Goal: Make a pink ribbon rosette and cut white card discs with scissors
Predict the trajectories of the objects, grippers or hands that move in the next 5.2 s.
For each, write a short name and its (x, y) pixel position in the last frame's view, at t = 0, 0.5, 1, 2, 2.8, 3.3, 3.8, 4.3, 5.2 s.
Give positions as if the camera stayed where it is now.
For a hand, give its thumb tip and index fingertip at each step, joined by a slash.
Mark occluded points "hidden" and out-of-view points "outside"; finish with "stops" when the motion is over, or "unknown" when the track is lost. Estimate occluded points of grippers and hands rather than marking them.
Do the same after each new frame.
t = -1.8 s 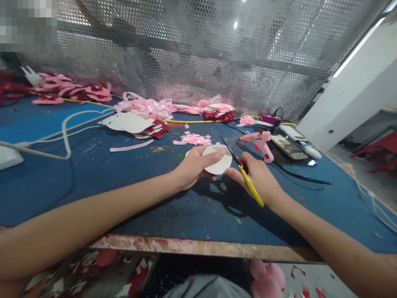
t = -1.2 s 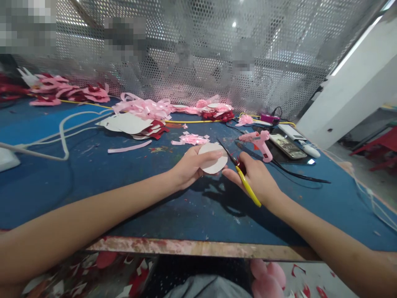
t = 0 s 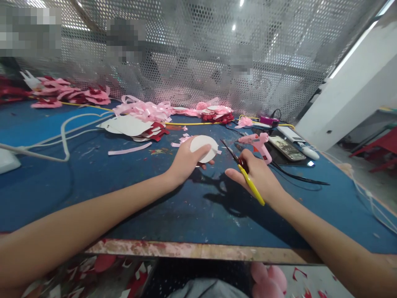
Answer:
yellow and red handled scissors: (243, 170) (242, 172) (251, 163) (261, 155) (251, 159) (240, 164) (242, 168) (241, 166) (246, 164)
white card disc with red printed face: (203, 149) (217, 165) (214, 164) (216, 163) (216, 163) (216, 163) (214, 163) (211, 169) (215, 150)
left hand: (213, 147)/(211, 145) (229, 174)/(230, 142) (219, 151)/(221, 151) (297, 272)/(285, 273) (210, 169)/(206, 163) (204, 166)/(199, 153) (212, 167)/(210, 159) (205, 165)/(211, 172) (211, 152)/(212, 143)
right hand: (224, 170)/(242, 168) (228, 175)/(232, 173) (253, 146)/(244, 175) (260, 137)/(253, 164) (240, 157)/(253, 158) (233, 167)/(232, 161) (238, 160)/(239, 157) (249, 174)/(249, 167) (232, 162)/(248, 159)

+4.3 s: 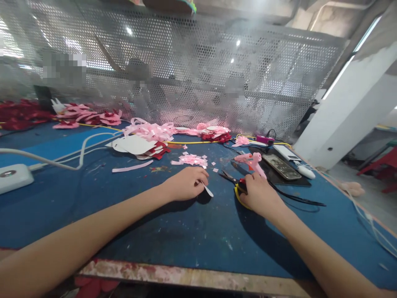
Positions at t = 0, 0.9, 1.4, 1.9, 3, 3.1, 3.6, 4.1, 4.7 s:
yellow and red handled scissors: (238, 185) (241, 183) (237, 179) (230, 190) (235, 195) stops
white card disc with red printed face: (207, 188) (210, 169) (206, 158) (208, 168) (211, 175) (211, 174) (210, 173) (212, 176) (211, 181)
left hand: (201, 183)/(207, 190) (207, 172)/(208, 163) (212, 169)/(209, 168) (219, 179)/(217, 170) (220, 181)/(218, 196) (220, 180)/(217, 195) (219, 179)/(216, 193) (220, 182)/(211, 200) (218, 187)/(205, 196)
right hand: (244, 193)/(245, 186) (227, 181)/(242, 178) (224, 181)/(232, 176) (217, 194)/(226, 190) (218, 197)/(228, 194) (220, 197)/(230, 197) (221, 192)/(235, 200) (221, 193)/(236, 201) (219, 197)/(234, 200)

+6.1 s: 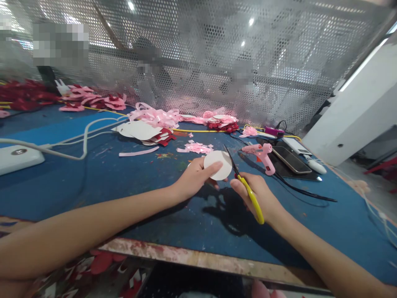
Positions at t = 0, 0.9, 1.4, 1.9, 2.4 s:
white card disc with red printed face: (218, 165) (217, 167) (223, 190) (216, 166) (216, 167)
left hand: (225, 164)/(224, 172) (226, 167)/(216, 181) (235, 191)/(222, 198) (226, 168)/(217, 175) (227, 169)/(217, 177)
right hand: (228, 180)/(240, 192) (225, 185)/(237, 189) (224, 187)/(238, 190) (229, 186)/(238, 191) (228, 187)/(241, 192)

